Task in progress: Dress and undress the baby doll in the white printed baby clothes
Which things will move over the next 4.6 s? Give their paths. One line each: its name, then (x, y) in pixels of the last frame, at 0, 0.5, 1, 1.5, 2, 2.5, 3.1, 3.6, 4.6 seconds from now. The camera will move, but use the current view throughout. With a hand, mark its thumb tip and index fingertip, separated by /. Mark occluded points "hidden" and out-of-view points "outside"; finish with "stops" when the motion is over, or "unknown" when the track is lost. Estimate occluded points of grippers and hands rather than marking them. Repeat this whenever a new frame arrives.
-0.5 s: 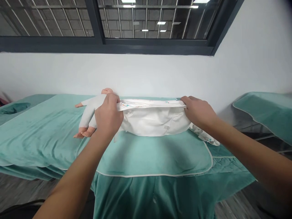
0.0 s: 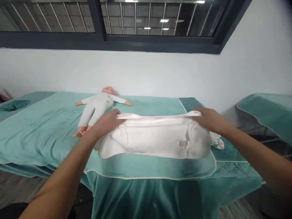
white printed baby shirt: (155, 136) (148, 126) (149, 124) (149, 118) stops
left hand: (124, 118)/(120, 118) (138, 123)/(141, 121) (140, 113)/(139, 110) (142, 108)/(139, 104) (144, 111)/(140, 107) (145, 123)/(144, 121) (129, 122)/(129, 122) (120, 114)/(118, 111) (118, 112)/(118, 108)
right hand: (192, 117)/(189, 117) (157, 122)/(153, 116) (155, 115)/(158, 109) (154, 109)/(158, 104) (154, 112)/(156, 108) (156, 124)/(157, 119) (170, 118)/(170, 119) (179, 114)/(182, 114) (174, 115)/(173, 112)

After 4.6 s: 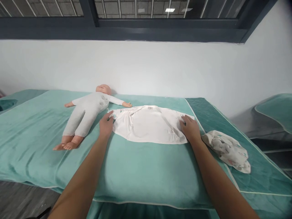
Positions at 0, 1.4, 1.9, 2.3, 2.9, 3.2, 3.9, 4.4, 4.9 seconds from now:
left hand: (113, 117)/(114, 112) (119, 118)/(118, 117) (120, 115)/(118, 121) (131, 127)/(131, 121) (142, 133)/(142, 134) (145, 133)/(145, 133) (147, 133)/(147, 133) (115, 125)/(117, 126) (127, 130)/(131, 126)
right hand: (181, 121)/(180, 117) (137, 113)/(136, 107) (129, 113)/(130, 110) (139, 109)/(134, 109) (149, 111)/(145, 112) (149, 111)/(145, 111) (144, 110)/(144, 107) (140, 104)/(140, 104) (136, 109)/(133, 108)

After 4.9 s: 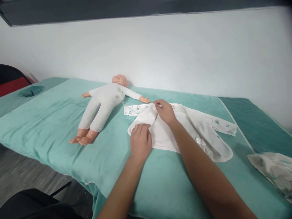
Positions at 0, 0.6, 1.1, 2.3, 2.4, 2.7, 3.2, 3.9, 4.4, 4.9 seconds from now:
white printed baby shirt: (170, 130) (176, 127) (182, 131) (172, 134) (174, 134) (174, 135) (179, 134) stops
left hand: (146, 132)/(151, 128) (151, 132)/(154, 126) (154, 136)/(155, 128) (151, 145)/(151, 147) stops
right hand: (157, 106)/(153, 104) (152, 108)/(151, 104) (155, 108)/(162, 101) (177, 121)/(184, 114) (178, 121)/(184, 115) (179, 126)/(185, 118) (180, 131)/(185, 122) (182, 138)/(185, 128) (183, 144)/(182, 134) (184, 144)/(182, 135)

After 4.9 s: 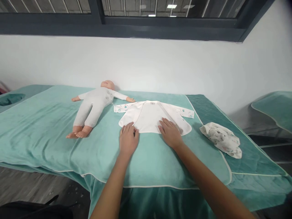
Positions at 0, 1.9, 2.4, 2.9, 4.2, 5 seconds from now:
white printed baby shirt: (152, 117) (152, 117) (152, 117) (152, 117) (143, 119) (141, 119)
baby doll: (98, 100) (133, 93) (156, 111) (156, 113) (162, 113) (162, 115)
left hand: (137, 130)/(137, 131) (125, 87)/(129, 93) (154, 107)/(153, 108) (145, 112)/(144, 113) (129, 105)/(128, 106) (131, 105)/(131, 108)
right hand: (160, 127)/(159, 122) (138, 73)/(141, 79) (158, 92)/(161, 93) (149, 93)/(151, 89) (136, 105)/(140, 104) (137, 107)/(142, 107)

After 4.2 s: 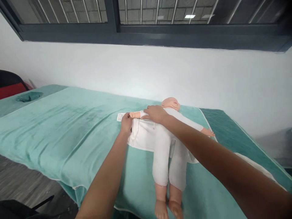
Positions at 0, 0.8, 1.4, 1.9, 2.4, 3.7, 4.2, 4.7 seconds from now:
white printed baby shirt: (147, 135) (145, 136) (145, 135) (146, 135) (145, 133) (149, 126) stops
baby doll: (171, 129) (170, 131) (168, 130) (170, 130) (169, 129) (163, 128) (165, 128) (163, 127)
left hand: (134, 116)/(133, 116) (137, 116)/(136, 120) (136, 116)/(135, 116) (144, 118)/(147, 118) (156, 111)/(156, 110) (126, 125)/(128, 116) (120, 122)/(123, 114) (143, 133)/(143, 136)
right hand: (141, 117)/(147, 116) (142, 119)/(148, 118) (153, 111)/(152, 110) (186, 121)/(185, 126) (182, 120)/(183, 119) (177, 122)/(175, 119) (177, 122)/(176, 119) (178, 122)/(176, 124)

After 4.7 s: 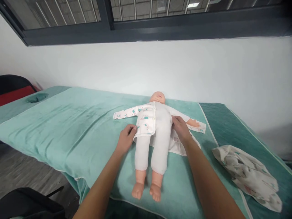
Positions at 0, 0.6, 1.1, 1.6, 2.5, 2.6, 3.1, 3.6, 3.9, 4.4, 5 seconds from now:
white printed baby shirt: (147, 120) (145, 120) (172, 134) (174, 136) (174, 130) (174, 130) (173, 128) (173, 126) (159, 121) (149, 120) (151, 120)
baby doll: (155, 122) (152, 121) (153, 122) (152, 120) (148, 119) (147, 119) (147, 119) (151, 121) stops
left hand: (136, 128)/(137, 131) (135, 132)/(133, 140) (154, 113)/(153, 107) (182, 117)/(184, 115) (169, 113)/(172, 111) (166, 115)/(169, 112) (172, 118)/(168, 114) (175, 111)/(177, 111) (156, 102)/(160, 102) (139, 119)/(141, 116) (137, 142)/(136, 129)
right hand: (172, 116)/(170, 119) (167, 119)/(165, 118) (193, 115)/(195, 115) (201, 115)/(201, 113) (198, 112)/(200, 117) unknown

